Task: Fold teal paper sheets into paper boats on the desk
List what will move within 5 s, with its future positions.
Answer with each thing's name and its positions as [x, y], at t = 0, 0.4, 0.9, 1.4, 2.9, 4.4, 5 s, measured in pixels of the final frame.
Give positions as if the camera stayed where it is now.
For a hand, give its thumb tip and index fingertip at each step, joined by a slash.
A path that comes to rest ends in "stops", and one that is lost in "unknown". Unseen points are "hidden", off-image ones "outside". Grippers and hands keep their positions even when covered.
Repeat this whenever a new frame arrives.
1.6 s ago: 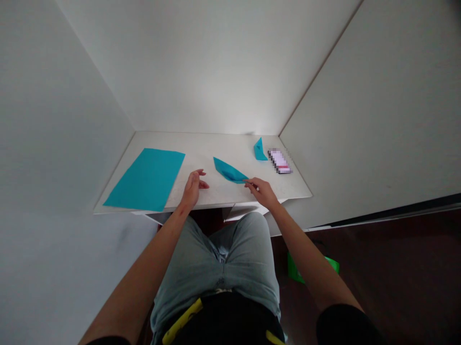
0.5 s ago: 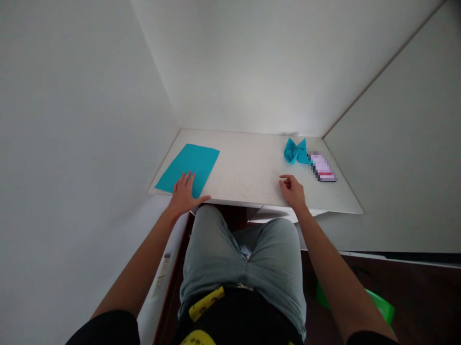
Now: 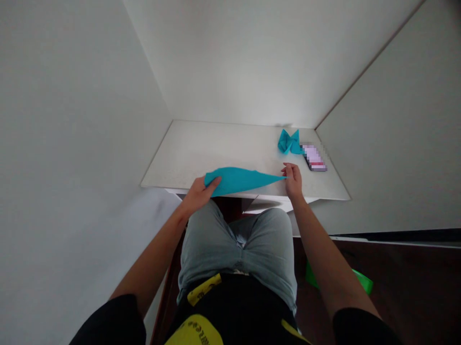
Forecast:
teal paper sheet: [239, 179] [233, 172] [229, 172] [244, 168] [243, 177] [232, 169] [235, 170]
left hand: [220, 178]/[222, 181] [206, 169]/[210, 167] [204, 148]/[210, 158] [255, 175]/[248, 172] [251, 188]/[251, 188] [218, 161]/[209, 154] [225, 167]/[215, 154]
right hand: [288, 165]/[283, 165] [280, 169]/[276, 163] [261, 181]/[256, 175] [269, 174]/[262, 165] [273, 170]/[266, 164] [184, 252]/[184, 235] [244, 173]/[246, 167]

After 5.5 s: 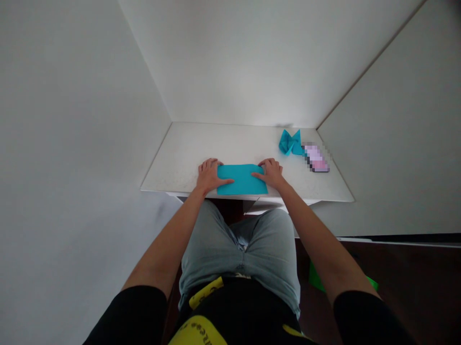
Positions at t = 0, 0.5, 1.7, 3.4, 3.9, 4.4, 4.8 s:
left hand: [232, 179]/[223, 164] [232, 179]/[223, 154] [234, 181]/[243, 175] unknown
right hand: [252, 172]/[258, 165] [251, 171]/[258, 157] [254, 167]/[258, 159] [243, 178]/[241, 172] [243, 178]/[241, 172] [244, 178]/[243, 172] [245, 186]/[244, 176]

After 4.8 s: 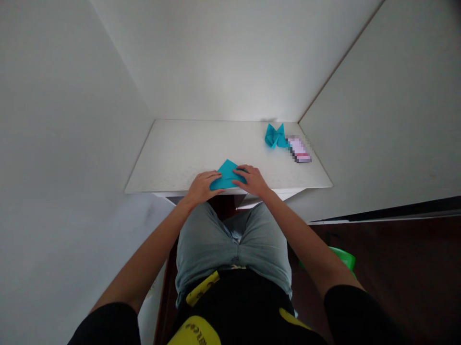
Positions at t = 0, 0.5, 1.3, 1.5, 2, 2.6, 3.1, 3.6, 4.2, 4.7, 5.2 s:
teal paper sheet: [228, 175] [231, 174] [230, 174] [231, 176] [232, 180] [234, 180] [235, 186] [235, 184] [236, 182] [233, 181] [238, 184]
left hand: [224, 189]/[224, 176] [220, 184]/[223, 180] [229, 188]/[234, 178] [226, 191]/[226, 177] [217, 182]/[215, 183] [216, 177]/[216, 171] [211, 191]/[218, 185] [217, 185]/[215, 172] [218, 181]/[224, 177] [222, 190]/[228, 179] [225, 190]/[227, 181]
right hand: [234, 181]/[233, 171] [241, 184]/[237, 177] [235, 186]/[231, 177] [239, 191]/[239, 174] [249, 181]/[249, 183] [252, 174]/[248, 170] [256, 191]/[249, 183] [249, 179]/[246, 170] [254, 175]/[252, 174] [234, 187]/[229, 176] [247, 193]/[247, 175]

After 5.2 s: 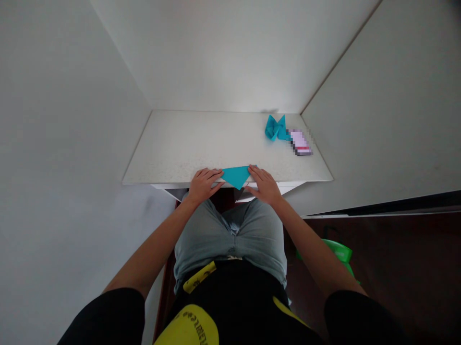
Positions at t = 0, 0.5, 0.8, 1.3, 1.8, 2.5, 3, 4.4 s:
teal paper sheet: [236, 176] [238, 164] [236, 165] [237, 166] [237, 164] [240, 166] [242, 164] [240, 161]
left hand: [223, 183]/[225, 174] [219, 169]/[217, 165] [219, 168]/[218, 169] [221, 174]/[221, 173] [225, 173]/[226, 164] [233, 173]/[231, 166] [231, 170]/[234, 162] [232, 160]/[234, 152]
right hand: [245, 186]/[245, 168] [253, 169]/[254, 168] [250, 169]/[252, 170] [251, 177]/[250, 171] [251, 172]/[250, 167] [245, 175]/[249, 166] [248, 170]/[252, 161] [245, 160]/[244, 149]

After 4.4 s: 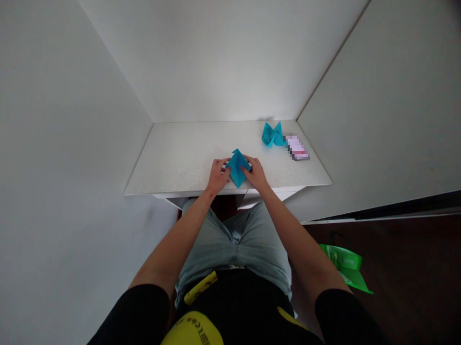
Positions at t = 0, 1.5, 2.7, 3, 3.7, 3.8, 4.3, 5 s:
teal paper sheet: [238, 168] [238, 181] [232, 180] [232, 180] [235, 180] [232, 170] [230, 166] [230, 168]
left hand: [230, 168]/[232, 160] [233, 186]/[240, 174] [224, 186]/[230, 175] [225, 187]/[229, 174] [231, 181]/[232, 179] [226, 170]/[226, 167] [224, 162]/[221, 163] [223, 164]/[221, 164]
right hand: [243, 167]/[241, 156] [245, 183]/[238, 176] [236, 183]/[229, 174] [234, 191]/[231, 175] [258, 168]/[254, 165] [255, 165]/[252, 163] [235, 169]/[231, 165] [234, 171]/[232, 165]

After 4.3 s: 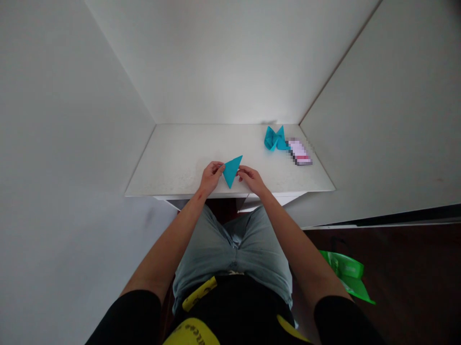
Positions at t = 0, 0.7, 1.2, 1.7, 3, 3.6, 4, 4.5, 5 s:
teal paper sheet: [232, 170] [231, 171] [234, 175] [233, 174] [232, 166] [233, 171] [233, 169] [230, 168] [258, 161]
left hand: [225, 165]/[222, 166] [225, 167]/[223, 167] [228, 169]/[226, 169] [228, 171]/[228, 165] [217, 161]/[217, 166] [229, 172]/[224, 172] [216, 161]/[216, 170] stops
right hand: [236, 173]/[232, 168] [235, 175]/[233, 168] [235, 177]/[234, 174] [238, 170]/[235, 164] [245, 164]/[246, 167] [238, 172]/[244, 168] [251, 162]/[248, 171] [250, 166]/[247, 162] [271, 175]/[266, 173]

